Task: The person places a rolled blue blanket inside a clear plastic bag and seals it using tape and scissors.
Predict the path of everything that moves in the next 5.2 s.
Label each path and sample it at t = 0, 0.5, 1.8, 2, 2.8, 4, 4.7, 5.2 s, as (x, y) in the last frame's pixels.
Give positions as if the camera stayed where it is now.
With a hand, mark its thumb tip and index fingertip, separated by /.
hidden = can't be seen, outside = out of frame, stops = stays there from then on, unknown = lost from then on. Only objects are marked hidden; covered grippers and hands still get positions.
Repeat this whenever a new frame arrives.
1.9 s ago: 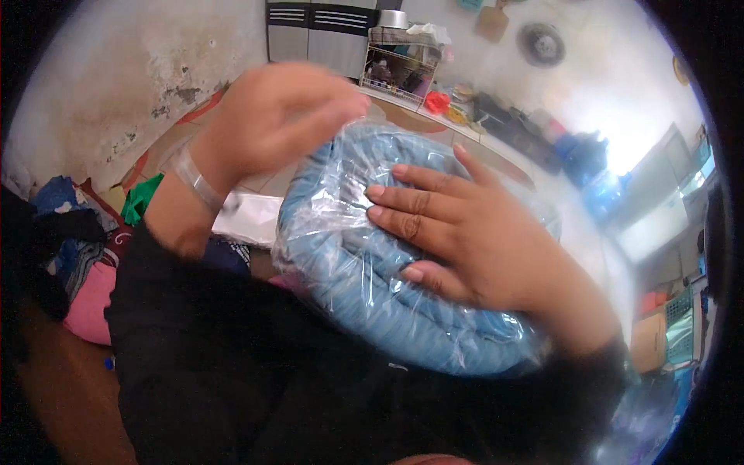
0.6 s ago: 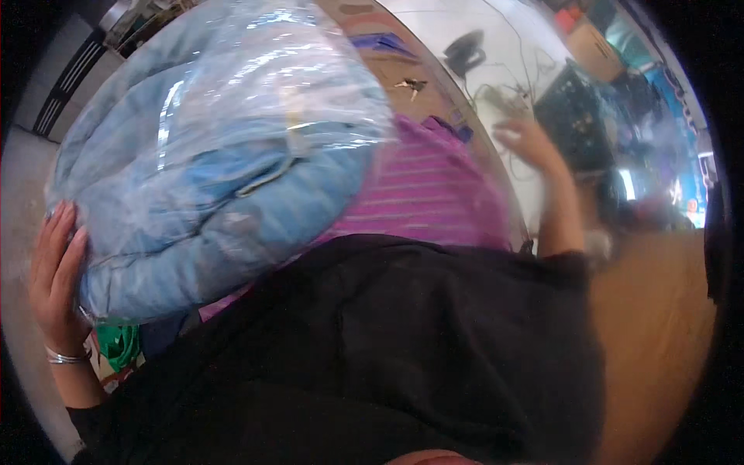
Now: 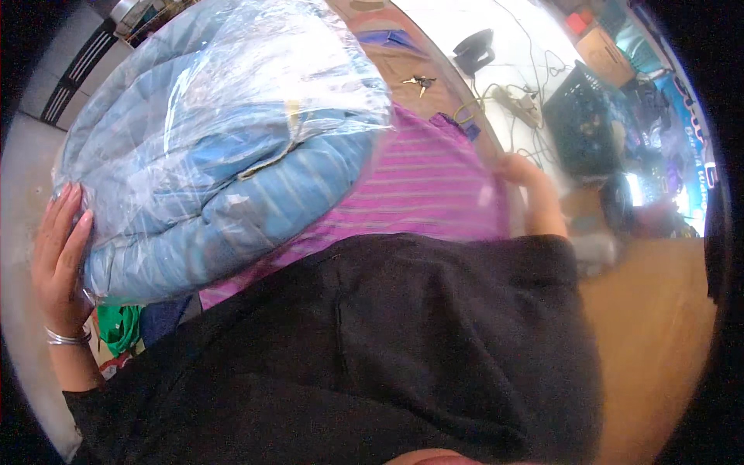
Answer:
rolled blue blanket in clear plastic bag: (223, 151) (170, 168) (223, 130) (226, 141) (129, 201) (117, 189) (244, 117) (252, 83)
left hand: (82, 244)/(86, 210) (109, 248)/(106, 206) (80, 221)/(90, 191) (90, 227)/(92, 193) (105, 236)/(103, 200) (112, 233)/(95, 207) (199, 183)/(176, 165) (235, 174)/(225, 159)
right hand: (494, 174)/(498, 172) (497, 176)/(496, 172) (507, 154)/(513, 153) (528, 122)/(533, 120) (90, 181)/(79, 140) (206, 285)/(122, 210) (349, 123)/(342, 100) (314, 130)/(316, 115)

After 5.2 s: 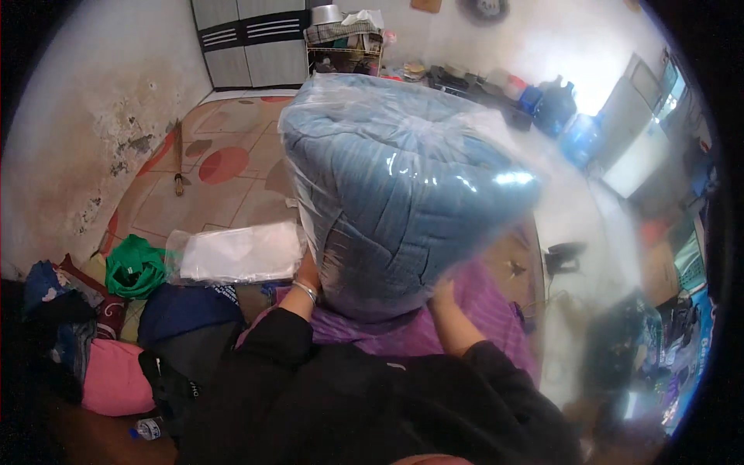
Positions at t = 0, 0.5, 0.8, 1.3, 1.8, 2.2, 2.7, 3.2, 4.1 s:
rolled blue blanket in clear plastic bag: (395, 192) (399, 193) (396, 195) (391, 198) (399, 212) (377, 227) (378, 213) (397, 209) (433, 201)
left hand: (332, 255)/(333, 238) (284, 215)/(302, 207) (338, 246)/(334, 233) (290, 209)/(297, 204) (330, 200)/(335, 199) (319, 239)/(322, 238) (271, 214)/(294, 205) (279, 204)/(312, 194) (344, 248)/(346, 242)
right hand: (420, 267)/(427, 254) (476, 243)/(461, 228) (435, 256)/(424, 247) (464, 241)/(448, 228) (433, 231)/(422, 226) (430, 242)/(418, 237) (511, 248)/(489, 228) (478, 246)/(464, 223) (452, 282)/(440, 279)

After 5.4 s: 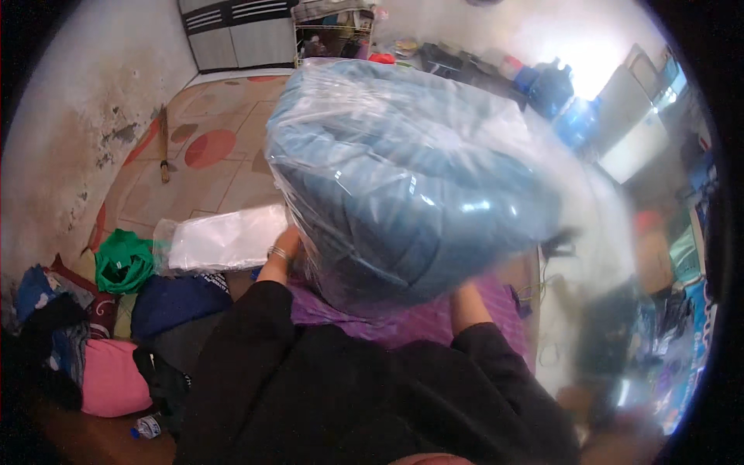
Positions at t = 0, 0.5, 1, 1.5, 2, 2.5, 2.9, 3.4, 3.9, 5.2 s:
roll of clear packing tape: hidden hidden (579, 440) (579, 440) (586, 437) (590, 435) (612, 379) (459, 408) (451, 419) (433, 410)
left hand: (301, 229)/(303, 220) (271, 204)/(279, 182) (285, 353)/(295, 338) (230, 349)/(230, 339) (224, 287)/(224, 278) (271, 297)/(272, 281) (450, 401)/(466, 362) (431, 404)/(443, 382) (420, 398)/(416, 381) (429, 391)/(421, 378)
right hand: (471, 244)/(455, 242) (479, 253)/(482, 223) (457, 395)/(455, 389) (509, 408)/(510, 413) (584, 423)/(585, 424) (587, 434)/(588, 440) (565, 377)/(570, 370) (523, 355)/(491, 317) (489, 405)/(462, 347) (436, 387)/(450, 371)

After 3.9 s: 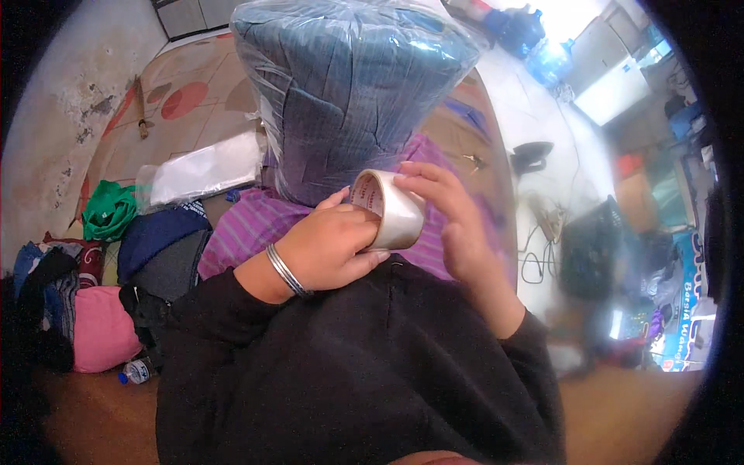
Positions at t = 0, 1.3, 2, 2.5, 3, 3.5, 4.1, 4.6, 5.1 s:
roll of clear packing tape: (387, 209) (368, 206) (364, 206) (365, 203) (370, 195) (376, 197) (377, 200) (379, 205) (386, 209)
left hand: (381, 259)/(374, 240) (386, 245)/(376, 232) (385, 246)/(373, 236) (388, 244)/(376, 233) (386, 237)/(376, 230) (388, 237)/(380, 229) (388, 238)/(377, 232) (390, 246)/(376, 238) (391, 249)/(376, 241)
right hand: (444, 229)/(406, 181) (390, 231)/(398, 206) (389, 228)/(397, 211) (388, 228)/(399, 205) (407, 213)/(411, 194) (419, 213)/(420, 194) (413, 212)/(419, 198) (420, 214)/(423, 196) (415, 223)/(424, 212)

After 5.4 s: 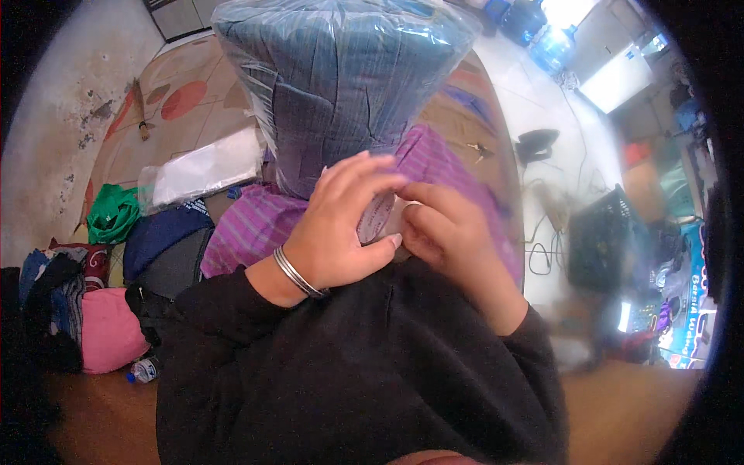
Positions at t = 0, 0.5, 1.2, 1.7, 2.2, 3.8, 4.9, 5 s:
roll of clear packing tape: (381, 219) (371, 266) (358, 195) (374, 215) (387, 230) outside outside outside
left hand: (389, 226)/(390, 178) (368, 249)/(366, 240) (330, 147)/(329, 146) (344, 164)/(328, 133) (341, 185)/(342, 174) outside (227, 5)/(216, 2) outside
right hand: (407, 231)/(413, 215) (386, 255)/(388, 238) (375, 222)/(387, 216) (378, 247)/(392, 238) (390, 259)/(405, 245) unknown

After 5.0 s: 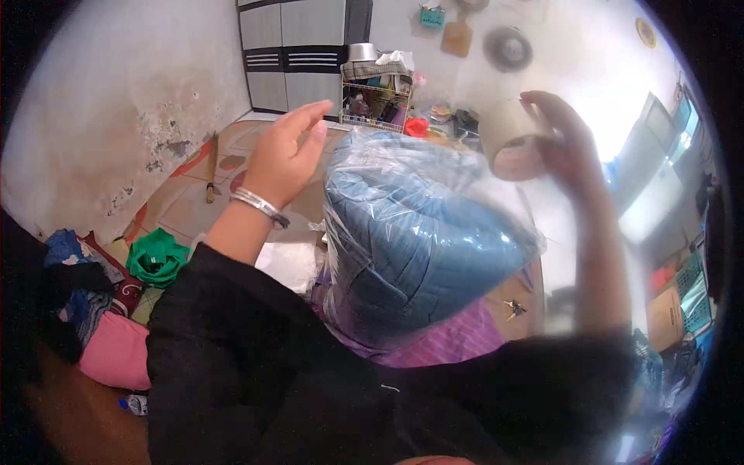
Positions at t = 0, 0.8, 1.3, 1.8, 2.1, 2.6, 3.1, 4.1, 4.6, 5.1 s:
rolled blue blanket in clear plastic bag: (418, 238) (418, 238) (424, 239) (431, 246) (437, 250) (432, 252) (433, 251) (438, 247) (441, 247) (444, 247)
roll of clear packing tape: (516, 139) (515, 147) (521, 161) (558, 194) (571, 213) (553, 213) (553, 216) (556, 217) (544, 242) (528, 238)
left hand: (327, 133)/(324, 113) (366, 114)/(365, 118) (403, 213)/(392, 152) (409, 217)/(401, 161) (414, 220)/(408, 164) (424, 209)/(402, 160) (491, 244)/(465, 183) (497, 258)/(474, 190) unknown
right hand: (546, 140)/(530, 97) (546, 156)/(532, 112) (546, 162)/(530, 121) (572, 191)/(558, 163) (584, 209)/(573, 180) (569, 222)/(571, 186) (565, 227)/(571, 193) (571, 222)/(571, 194) (553, 250)/(557, 223) (532, 245)/(539, 224)

